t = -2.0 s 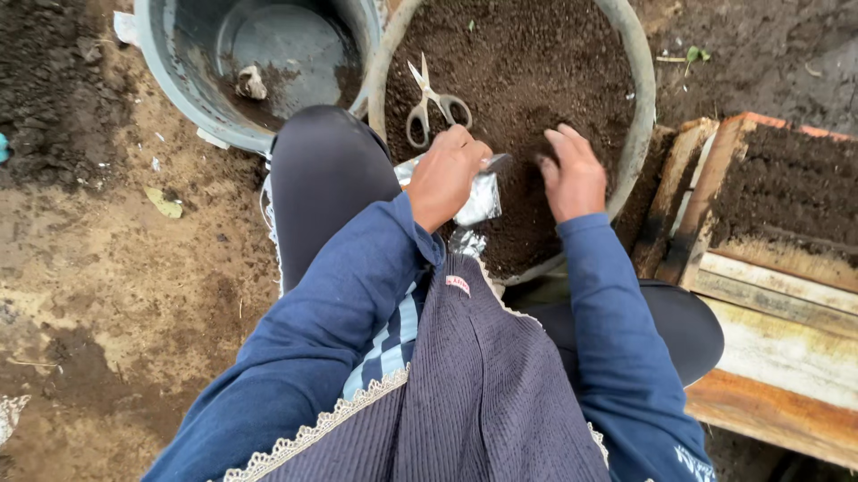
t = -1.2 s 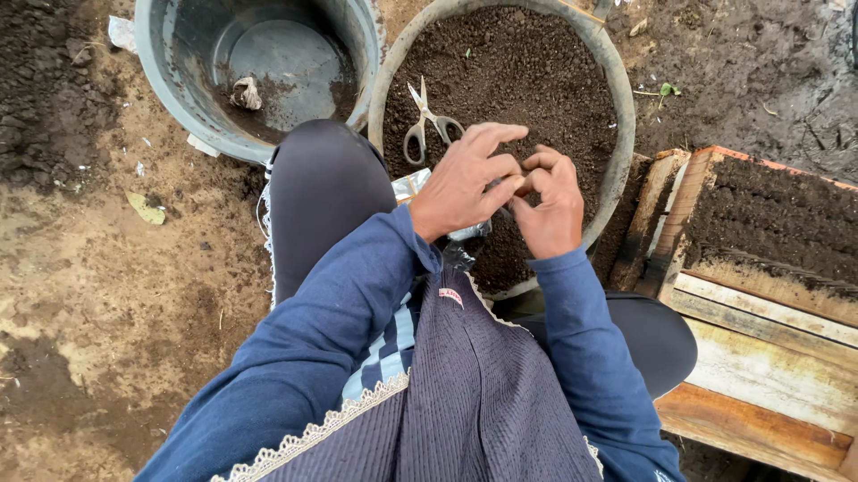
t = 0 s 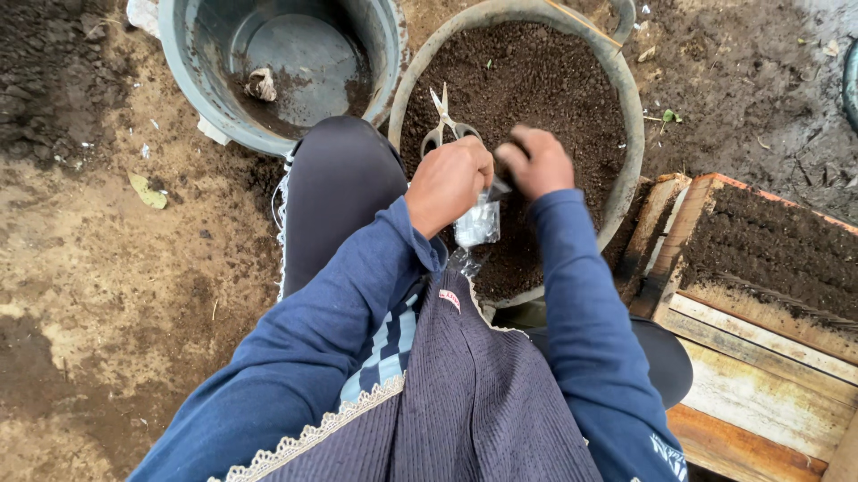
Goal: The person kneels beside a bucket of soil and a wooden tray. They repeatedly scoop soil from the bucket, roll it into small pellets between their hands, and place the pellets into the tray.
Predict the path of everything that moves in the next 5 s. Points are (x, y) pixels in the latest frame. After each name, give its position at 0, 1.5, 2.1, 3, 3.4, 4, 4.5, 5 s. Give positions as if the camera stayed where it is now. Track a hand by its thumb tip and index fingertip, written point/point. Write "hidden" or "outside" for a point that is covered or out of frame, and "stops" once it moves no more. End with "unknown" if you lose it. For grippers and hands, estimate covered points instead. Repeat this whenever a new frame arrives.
small clear plastic seedling bag: (496, 186) (520, 169) (514, 156) (533, 217) (546, 212) (733, 289) hidden hidden
small clear plastic seedling bag: hidden hidden hidden (512, 168) (512, 168) (512, 168) (523, 183) (538, 187)
left hand: (479, 168)/(482, 185) (529, 194)/(524, 170) (524, 179)/(526, 147) (543, 241)/(543, 215) (546, 247)/(550, 213) (647, 271)/(687, 280) (529, 157)/(521, 148) (536, 181)/(536, 168)
right hand: (494, 145)/(507, 130) (541, 184)/(528, 141) (528, 201)/(530, 185) (600, 154)/(585, 183) (539, 210)/(547, 181) (728, 290)/(740, 281) (702, 271)/(697, 284) (546, 173)/(569, 153)

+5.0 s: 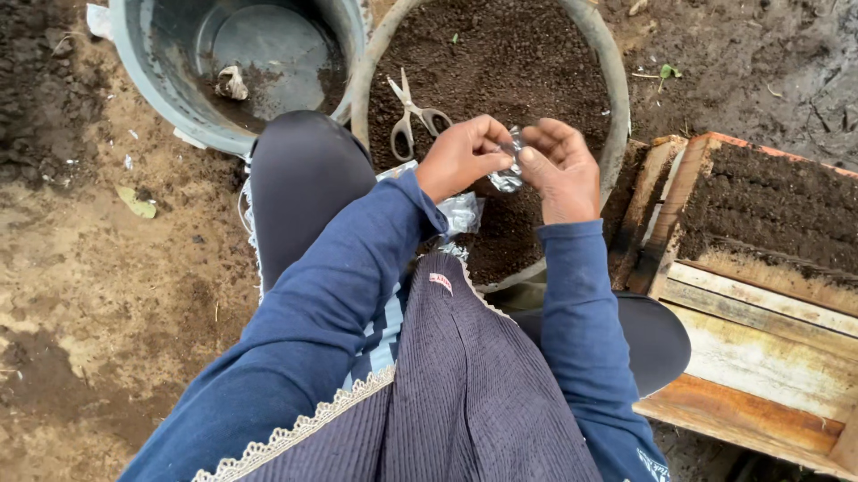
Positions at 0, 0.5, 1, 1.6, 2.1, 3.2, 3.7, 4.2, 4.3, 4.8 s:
small clear plastic seedling bag: (508, 166) (509, 175) (486, 172) (518, 168) (518, 171) (526, 184) (689, 233) hidden hidden hidden
left hand: (510, 158)/(510, 144) (523, 139)/(528, 123) (480, 146)/(483, 164) (512, 170)/(497, 178) (508, 162)/(531, 149) (535, 205)/(540, 183) (645, 240)/(684, 211) (656, 246)/(670, 233) (616, 209)/(619, 200) (464, 194)/(459, 183)
right hand: (516, 150)/(541, 125) (520, 155)/(530, 163) (494, 165)/(514, 130) (578, 110)/(555, 123) (532, 188)/(525, 175) (559, 147)/(538, 176) (666, 241)/(688, 218) (699, 234)/(698, 244) (687, 238)/(693, 249) (509, 228)/(510, 169)

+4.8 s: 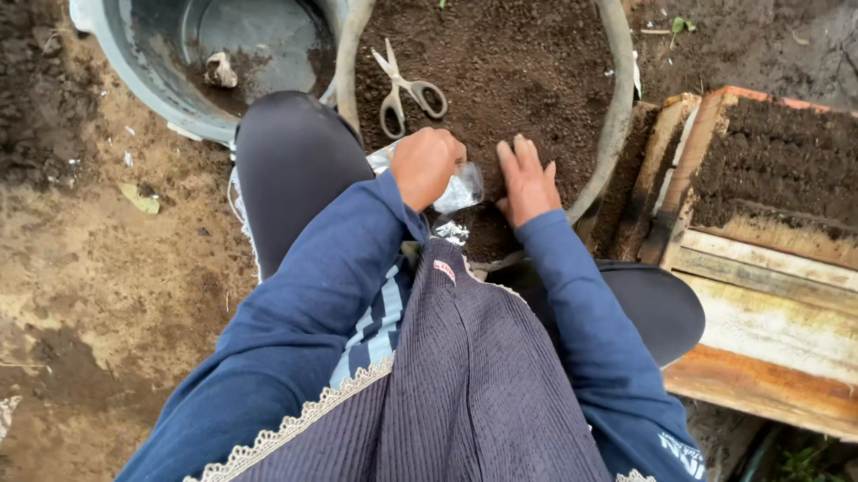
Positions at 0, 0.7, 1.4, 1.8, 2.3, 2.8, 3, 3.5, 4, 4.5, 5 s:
small clear plastic seedling bag: (465, 178) (477, 162) (443, 170) (473, 163) (513, 140) (503, 144) (494, 139) (493, 139) (504, 160) (526, 166) (767, 222)
left hand: (455, 174)/(449, 163) (478, 128)/(479, 133) (434, 146)/(425, 161) (458, 140)/(460, 149) (499, 137)/(491, 149) (491, 120)/(515, 107) (490, 162)/(502, 128) (508, 167)/(509, 140) (518, 179)/(526, 144) (518, 186)/(520, 149) (556, 164)/(552, 152)
right hand: (505, 206)/(502, 144) (487, 136)/(494, 128) (436, 170)/(446, 166) (475, 134)/(485, 119) (563, 74)/(537, 86) (515, 159)/(511, 142) (511, 153)/(505, 138) (498, 164)/(514, 145) (567, 74)/(553, 111) (517, 176)/(523, 141) (761, 227)/(774, 214)

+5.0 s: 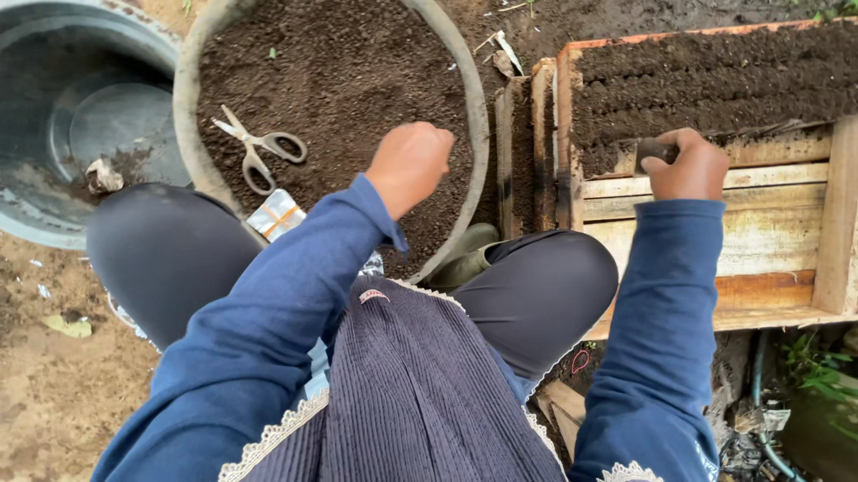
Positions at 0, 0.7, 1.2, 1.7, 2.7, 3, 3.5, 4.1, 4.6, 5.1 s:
small clear plastic seedling bag: hidden hidden (514, 142) (424, 174) (366, 166) (355, 177) (371, 173) (389, 170) (380, 162) (390, 176)
left hand: (442, 167)/(434, 158) (592, 193)/(596, 195) (508, 147)/(504, 105) (408, 148)/(415, 162) (353, 157)/(352, 176) (342, 158)/(349, 167) (372, 174)/(369, 192) (386, 178)/(391, 180) (396, 185)/(385, 175) (410, 191)/(404, 168)
right hand: (651, 161)/(657, 146) (629, 136)/(623, 159) (574, 121)/(567, 132) (436, 151)/(442, 147) (358, 240)/(361, 160) (447, 232)/(408, 160) (392, 84)/(436, 89) (402, 173)/(386, 170) (393, 181)/(392, 135) (394, 91)/(392, 128)

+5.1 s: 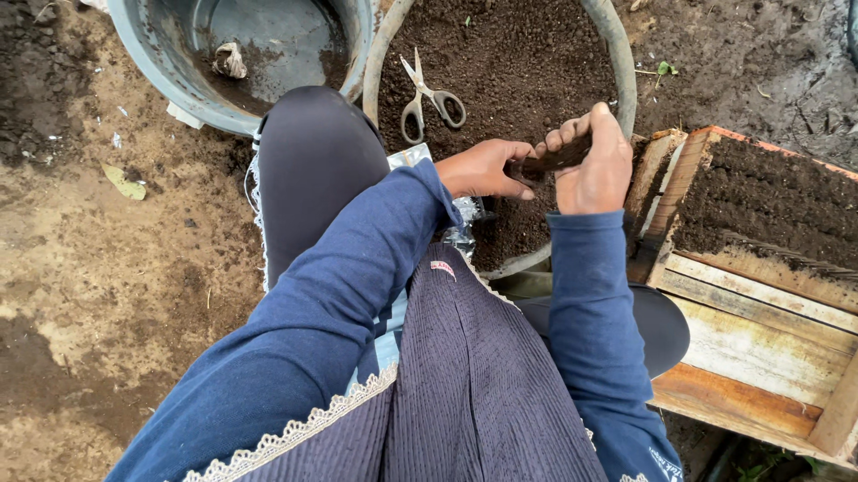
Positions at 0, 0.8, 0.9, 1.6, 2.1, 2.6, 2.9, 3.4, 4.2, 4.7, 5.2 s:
small clear plastic seedling bag: (524, 173) (642, 199) (708, 225) hidden hidden hidden hidden hidden hidden hidden hidden
small clear plastic seedling bag: hidden hidden hidden hidden hidden (506, 180) (502, 186) (495, 185) (515, 168) (527, 157) (512, 159)
left hand: (539, 194)/(538, 171) (572, 185)/(594, 149) (624, 204)/(643, 189) (635, 196)/(657, 180) (481, 231)/(484, 207) (508, 164)/(508, 148) (509, 156)/(511, 154) (514, 156)/(512, 161) (498, 149)/(494, 163) (519, 164)/(507, 169) (514, 180)/(512, 163)
right hand: (602, 103)/(579, 133) (627, 207)/(645, 184) (693, 232)/(714, 214) (713, 238)/(708, 243) (525, 227)/(544, 165) (512, 173)/(535, 145) (514, 160)/(525, 149) (498, 178)/(509, 178) (539, 108)/(539, 113) (561, 116)/(542, 124) (530, 184)/(528, 141)

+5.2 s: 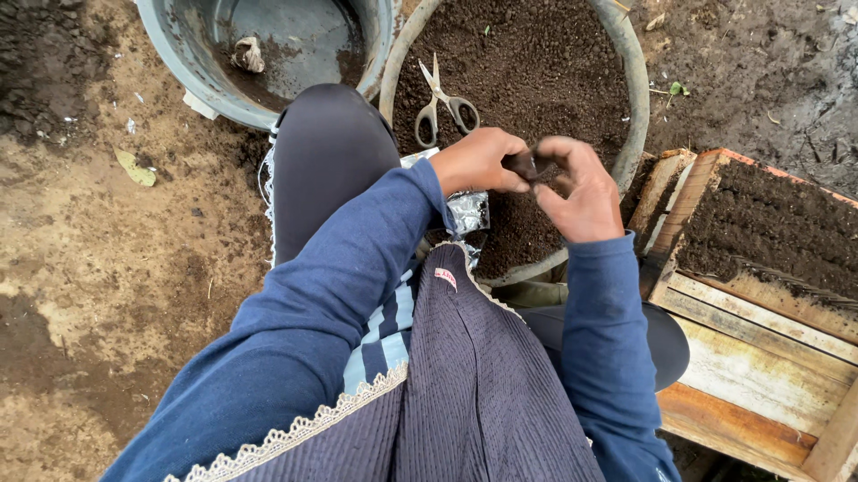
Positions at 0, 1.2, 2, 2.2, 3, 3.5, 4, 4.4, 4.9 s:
small clear plastic seedling bag: (523, 165) (580, 202) hidden hidden hidden hidden hidden hidden hidden
small clear plastic seedling bag: hidden (500, 158) (500, 158) (500, 158) (518, 158) (526, 164) (491, 150) (521, 162) (524, 158)
left hand: (523, 186)/(522, 168) (565, 214)/(573, 185) (679, 271)/(696, 270) (661, 225)/(662, 227) (518, 148)/(519, 134) (532, 145)/(536, 149) (484, 135)/(487, 145) (509, 165)/(514, 168) (514, 157)/(518, 166)
right hand: (539, 190)/(540, 148) (576, 213)/(587, 187) (705, 265)/(702, 268) (725, 271)/(723, 273) (541, 144)/(549, 126) (518, 159)/(533, 161) (478, 159)/(501, 123) (600, 104)/(574, 106) (544, 155)/(528, 150)

